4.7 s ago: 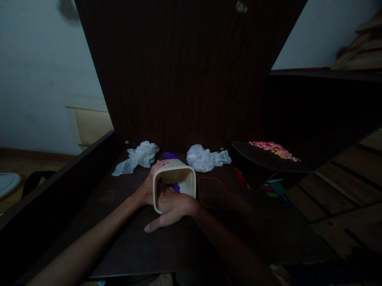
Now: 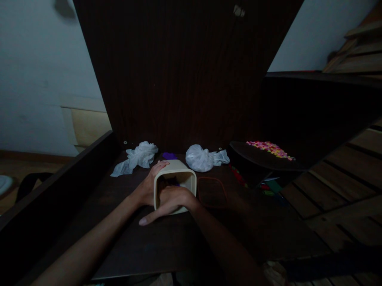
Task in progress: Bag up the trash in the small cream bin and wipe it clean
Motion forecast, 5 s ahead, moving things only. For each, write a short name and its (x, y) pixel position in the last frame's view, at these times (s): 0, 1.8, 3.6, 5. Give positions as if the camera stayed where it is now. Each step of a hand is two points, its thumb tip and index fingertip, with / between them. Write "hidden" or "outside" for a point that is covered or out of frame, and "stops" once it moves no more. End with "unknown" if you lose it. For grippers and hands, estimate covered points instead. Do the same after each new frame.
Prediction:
small cream bin: (175, 184) (176, 184) (176, 184) (180, 173)
left hand: (171, 203)/(167, 167) (172, 209)/(168, 168) (172, 203)/(168, 168) (171, 193)/(169, 163)
right hand: (140, 229)/(150, 196) (152, 241)/(157, 200) unknown

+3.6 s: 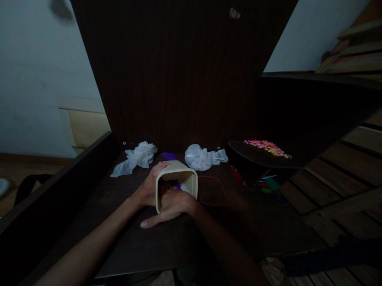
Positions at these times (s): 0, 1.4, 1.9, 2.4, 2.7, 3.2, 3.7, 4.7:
small cream bin: (176, 184) (180, 173) (174, 181) (178, 183) (174, 182) stops
purple cloth: hidden (173, 184) (171, 192) (181, 183) (179, 189) (174, 200) hidden hidden
left hand: (173, 202)/(168, 168) (171, 193)/(168, 163) (170, 192)/(166, 165) (173, 200)/(170, 170) stops

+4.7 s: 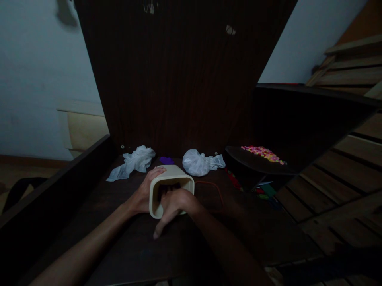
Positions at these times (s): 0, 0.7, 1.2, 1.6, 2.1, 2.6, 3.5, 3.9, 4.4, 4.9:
purple cloth: hidden (176, 202) (171, 203) (167, 205) (178, 198) (178, 197) (176, 193) (173, 187) (170, 202) (173, 202)
right hand: (153, 243)/(158, 204) (163, 259)/(165, 207) (146, 242)/(155, 205) (161, 248)/(158, 209) (151, 263)/(169, 201) unknown

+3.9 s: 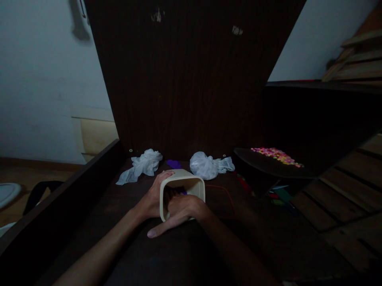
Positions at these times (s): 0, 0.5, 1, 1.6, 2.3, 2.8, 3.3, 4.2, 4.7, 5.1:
small cream bin: (182, 192) (181, 193) (182, 195) (182, 196) (182, 196) (182, 194) (179, 192) (182, 179) (186, 178) (178, 185)
purple cloth: (182, 191) (180, 207) (182, 207) (185, 207) (180, 209) (183, 192) (172, 202) (181, 193) (172, 186) (160, 191)
left hand: (179, 210)/(175, 177) (175, 207)/(173, 175) (178, 211)/(175, 178) (176, 213)/(175, 177) (175, 210)/(174, 178) (177, 213)/(175, 179) (175, 204)/(173, 176) (171, 194)/(168, 167) (175, 197)/(169, 168) (170, 193)/(167, 172)
right hand: (149, 243)/(160, 205) outside/(171, 211) (168, 252)/(169, 208) (183, 258)/(177, 213) (173, 229)/(166, 214) (172, 251)/(167, 208) outside/(161, 207) (180, 206)/(173, 195) (168, 192)/(165, 191) (152, 213)/(158, 189)

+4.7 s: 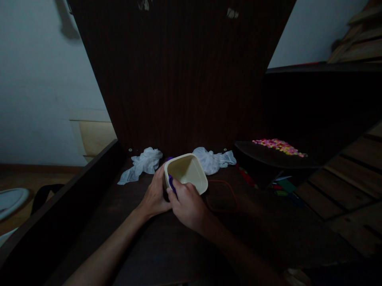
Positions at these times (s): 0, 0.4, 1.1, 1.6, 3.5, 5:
small cream bin: (186, 175) (178, 182) (182, 191) (180, 192) (181, 191) (185, 194)
purple cloth: (172, 184) (161, 189) (185, 199) hidden (182, 188) hidden
left hand: (177, 194)/(168, 166) (171, 190)/(166, 169) (177, 205)/(170, 170) (176, 206)/(171, 172) (177, 207)/(172, 172) (178, 210)/(174, 173)
right hand: (168, 190)/(166, 188) (153, 211)/(159, 187) (172, 256)/(184, 222) (163, 247)/(170, 216) (164, 247)/(166, 201) (170, 202)/(168, 202)

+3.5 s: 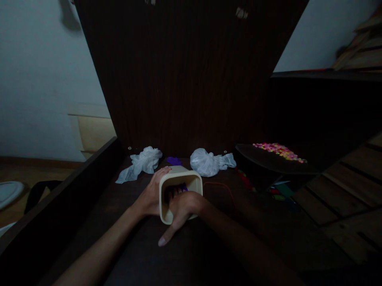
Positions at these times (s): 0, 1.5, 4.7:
right hand: (162, 250)/(164, 202) (169, 203)/(167, 202) unknown

